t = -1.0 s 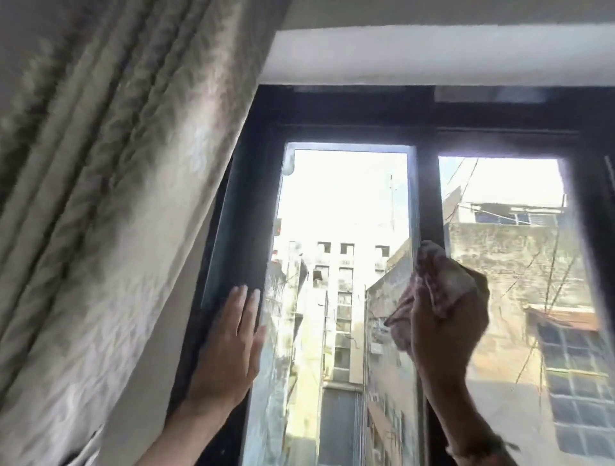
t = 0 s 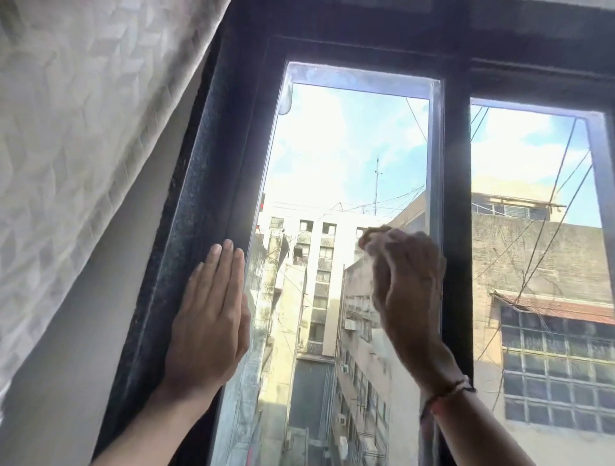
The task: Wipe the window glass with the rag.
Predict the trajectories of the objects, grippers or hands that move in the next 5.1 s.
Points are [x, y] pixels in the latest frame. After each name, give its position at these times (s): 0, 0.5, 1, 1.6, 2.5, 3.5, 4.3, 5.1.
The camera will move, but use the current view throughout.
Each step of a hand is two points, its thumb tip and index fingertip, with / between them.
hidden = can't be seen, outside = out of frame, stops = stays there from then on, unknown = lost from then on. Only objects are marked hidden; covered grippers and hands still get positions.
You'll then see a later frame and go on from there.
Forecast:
red and white striped rag: [389, 245] [385, 226] [355, 227] [309, 360] [331, 392] [477, 276] [531, 320] [597, 311]
left hand: [239, 296]/[233, 255] [239, 301]/[238, 258] [240, 301]/[236, 258] [236, 301]/[237, 258] [251, 301]/[228, 275] [440, 289]/[423, 245] [445, 291]/[425, 247] [441, 294]/[428, 250]
right hand: [379, 246]/[373, 248] [376, 231]/[371, 227] [319, 247]/[349, 213] [296, 373]/[289, 345] [327, 399]/[325, 396] [486, 279]/[470, 269] [537, 332]/[522, 303] [593, 321]/[589, 295]

